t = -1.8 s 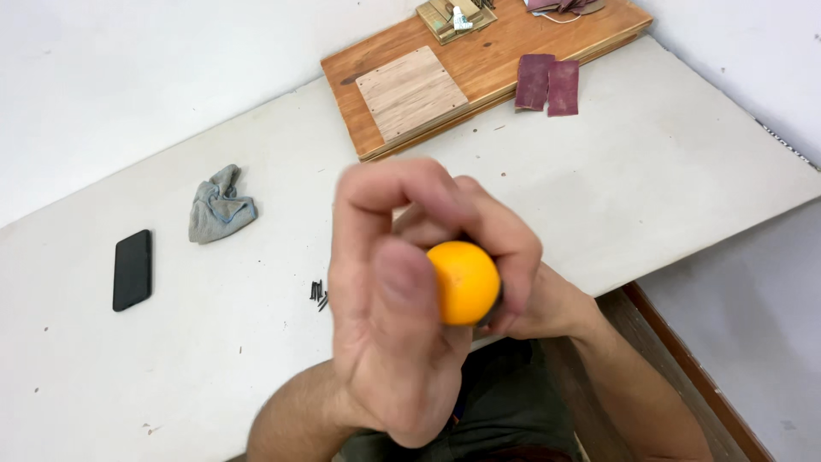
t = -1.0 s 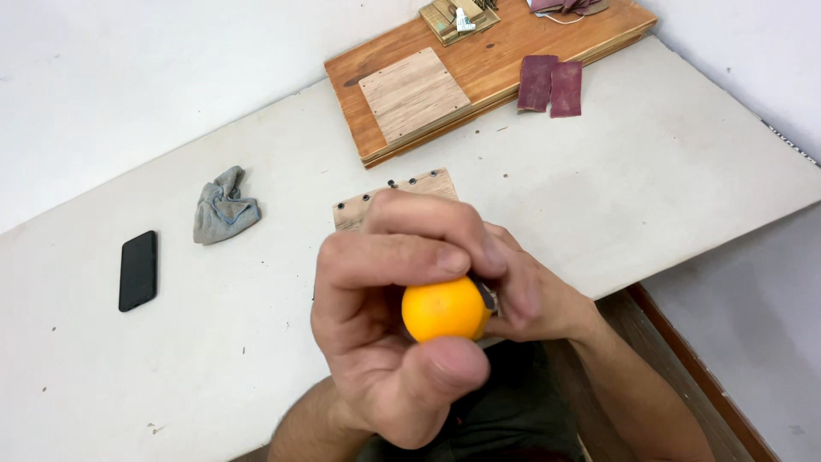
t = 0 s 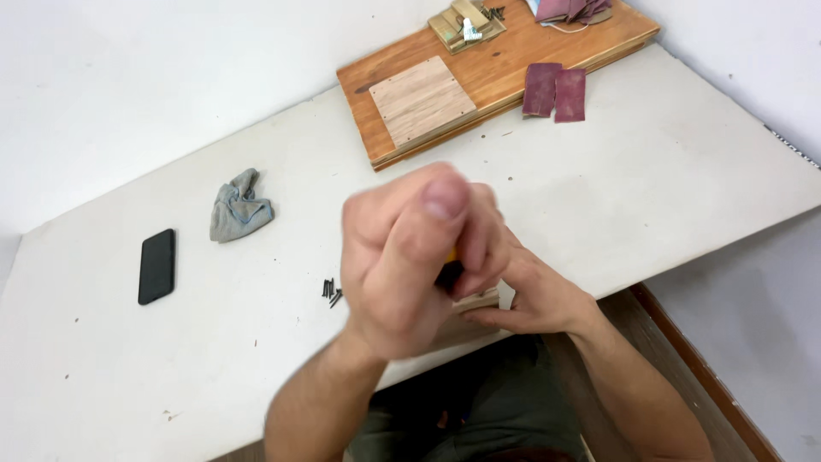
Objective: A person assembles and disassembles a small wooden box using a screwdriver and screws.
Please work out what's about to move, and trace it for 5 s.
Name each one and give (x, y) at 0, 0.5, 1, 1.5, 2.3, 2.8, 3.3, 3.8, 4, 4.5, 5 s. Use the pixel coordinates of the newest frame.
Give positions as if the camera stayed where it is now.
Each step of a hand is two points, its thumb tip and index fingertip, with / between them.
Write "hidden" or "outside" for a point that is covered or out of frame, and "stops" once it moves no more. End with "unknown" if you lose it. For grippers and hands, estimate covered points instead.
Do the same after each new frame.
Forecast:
yellow and black screwdriver: (449, 267) (160, 335) (139, 316) (164, 292) (227, 262) (187, 290) (177, 245) (197, 265) (197, 301) (221, 285) (207, 326)
small plywood box: (455, 308) (406, 266) (380, 260) (394, 258) (405, 306) (382, 314) (387, 304) (393, 303) (409, 310) (385, 331) (389, 333)
left hand: (441, 200)/(461, 259) outside/(96, 295) (50, 291)/(121, 273) (94, 251)/(162, 236) (168, 201)/(268, 187) (138, 251)/(230, 248) (188, 249)/(254, 258) (154, 223)/(262, 264) (151, 215)/(244, 272) (237, 267)/(258, 301) (236, 369)/(274, 368)
right hand: (465, 316)/(457, 295) (457, 320)/(435, 270) (384, 325)/(371, 295) (385, 318)/(379, 309) (398, 320)/(399, 306) (377, 317)/(367, 312) (380, 315)/(380, 307) (377, 317)/(383, 308) (383, 319)/(400, 311) (380, 311)/(383, 301) (375, 319)/(389, 312)

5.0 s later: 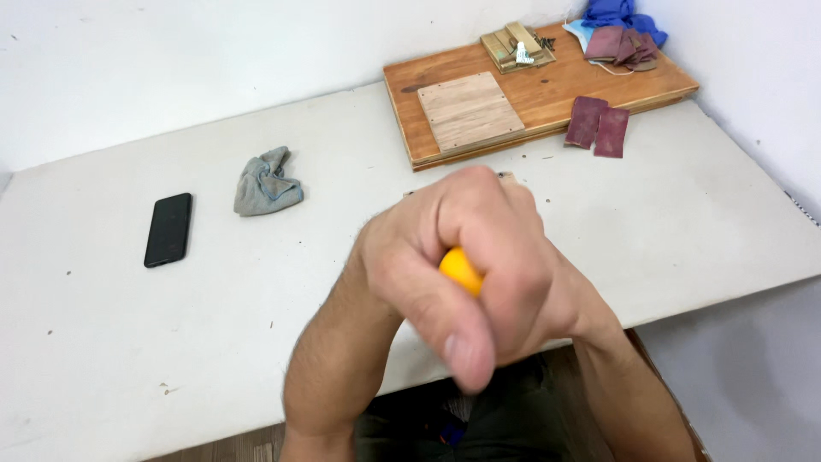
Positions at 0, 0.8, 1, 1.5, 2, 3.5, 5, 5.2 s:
yellow and black screwdriver: (462, 271) (487, 231) (479, 213) (491, 236) (477, 232) (472, 209) (478, 218) (462, 244)
small plywood box: (473, 322) (482, 325) (478, 296) (477, 306) (481, 316) (494, 254) (494, 254) (512, 254)
left hand: (539, 315)/(525, 325) (497, 230)/(504, 192) (462, 208)/(532, 196) (478, 183)/(510, 169) (512, 240)/(533, 207) (506, 176)/(531, 176) (470, 154)/(506, 174) (484, 190)/(488, 261)
right hand: (458, 305)/(471, 301) (454, 298)/(454, 272) (460, 305)/(461, 282) (494, 319)/(480, 280) (489, 317)/(471, 269) (496, 319)/(475, 260) (530, 324)/(498, 288) (529, 329)/(498, 301)

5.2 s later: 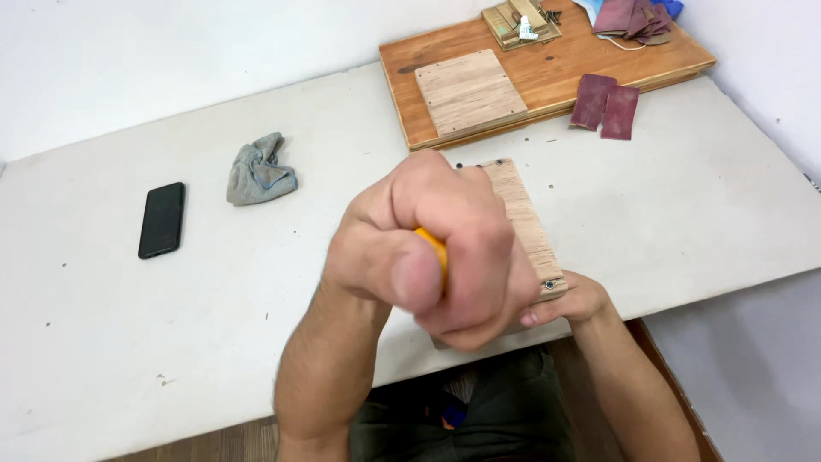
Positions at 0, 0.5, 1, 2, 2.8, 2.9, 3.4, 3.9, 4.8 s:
yellow and black screwdriver: (434, 254) (417, 291) (437, 230) (480, 159) (466, 207) (449, 197) (507, 246) (482, 240) (346, 280)
small plywood box: (513, 244) (502, 240) (498, 255) (498, 252) (490, 259) (488, 247) (501, 259) (501, 256) (482, 250)
left hand: (453, 195)/(467, 270) (477, 250)/(464, 334) (496, 211)/(516, 262) (566, 195)/(582, 223) (469, 180)/(486, 239) (455, 140)/(490, 180) (543, 146)/(550, 205) (495, 138)/(497, 204) (295, 196)/(362, 245)
right hand: (530, 321)/(498, 293) (525, 319)/(491, 285) (513, 309)/(491, 279) (522, 319)/(494, 289) (522, 321)/(489, 283) (522, 319)/(489, 282) (519, 323)/(490, 293) (523, 320)/(491, 284) (458, 282)/(436, 256)

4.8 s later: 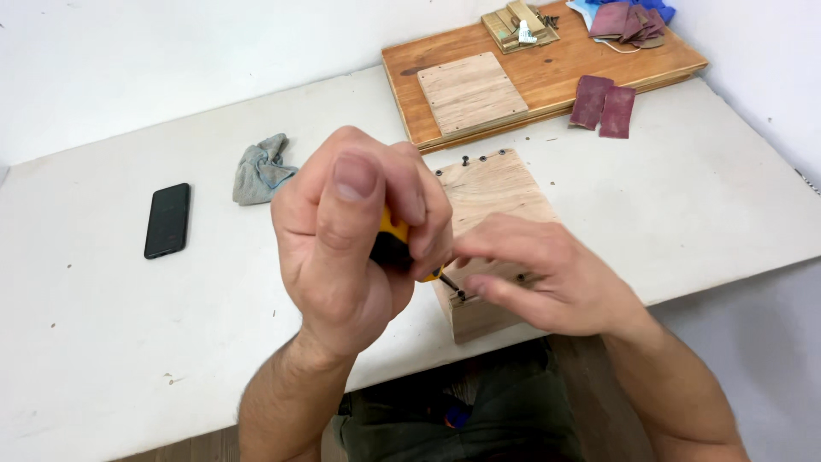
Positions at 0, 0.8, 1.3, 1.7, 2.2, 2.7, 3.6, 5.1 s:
yellow and black screwdriver: (398, 241) (396, 186) (409, 209) (419, 193) (455, 201) (446, 198) (428, 198) (427, 245)
small plywood box: (500, 234) (497, 232) (504, 234) (503, 236) (514, 271) (514, 271) (514, 271) (488, 281)
left hand: (358, 159)/(407, 212) (342, 117)/(379, 125) (446, 175)/(408, 136) (451, 170)/(424, 141) (452, 211)/(483, 176) (474, 224)/(469, 208) (453, 200)/(409, 124) (478, 158)/(468, 223)
right hand: (477, 266)/(455, 241) (449, 280)/(436, 272) (446, 295)/(452, 287) (460, 287)/(469, 263) (474, 174)/(413, 149) (449, 184)/(404, 165) (456, 265)/(443, 169) (456, 303)/(449, 296)

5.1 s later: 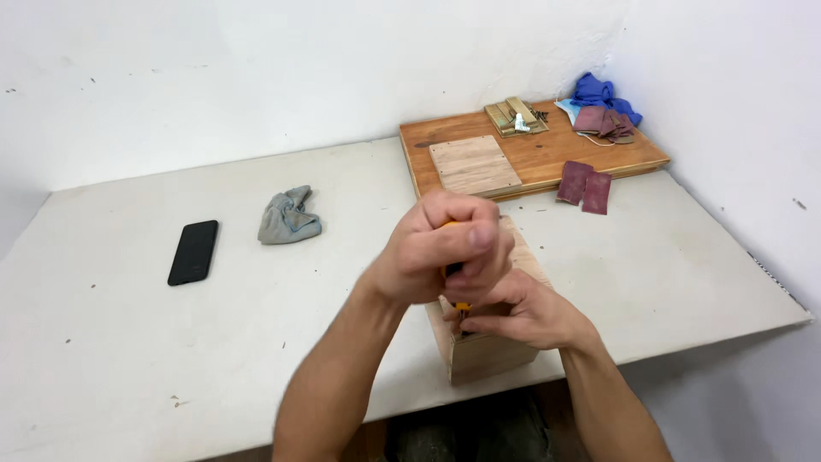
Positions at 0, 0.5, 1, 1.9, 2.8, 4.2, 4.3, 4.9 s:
yellow and black screwdriver: (455, 267) (487, 277) (483, 257) (488, 271) (440, 236) (471, 119) (472, 113) (478, 111)
small plywood box: (490, 314) (487, 320) (490, 317) (484, 309) (488, 288) (497, 282) stops
left hand: (495, 211)/(485, 255) (532, 220)/(534, 260) (493, 208)/(503, 254) (535, 246)/(525, 268) (421, 184)/(462, 226) (491, 92)/(493, 110) (490, 87)/(492, 107) (497, 81)/(495, 101)
right hand: (462, 332)/(457, 325) (467, 327)/(471, 319) (463, 330)/(472, 324) (461, 350)/(464, 310) (465, 356)/(463, 299) (480, 198)/(472, 195) (479, 194)/(472, 192) (478, 192)/(471, 188)

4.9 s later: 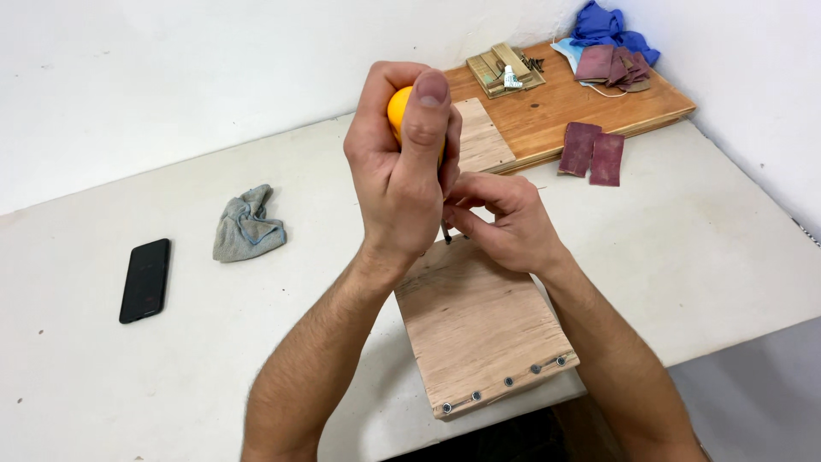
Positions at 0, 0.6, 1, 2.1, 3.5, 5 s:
yellow and black screwdriver: (413, 128) (424, 122) (440, 124) (429, 110) (418, 102) (402, 113)
left hand: (433, 79)/(441, 105) (437, 97)/(423, 83) (460, 100)/(456, 76) (451, 85)/(460, 62) (460, 79)/(471, 72) (426, 74)/(430, 80)
right hand: (447, 209)/(436, 206) (448, 216)/(446, 200) (461, 199)/(465, 206) (452, 207)/(447, 206) (446, 256)/(439, 241) (443, 263)/(447, 247)

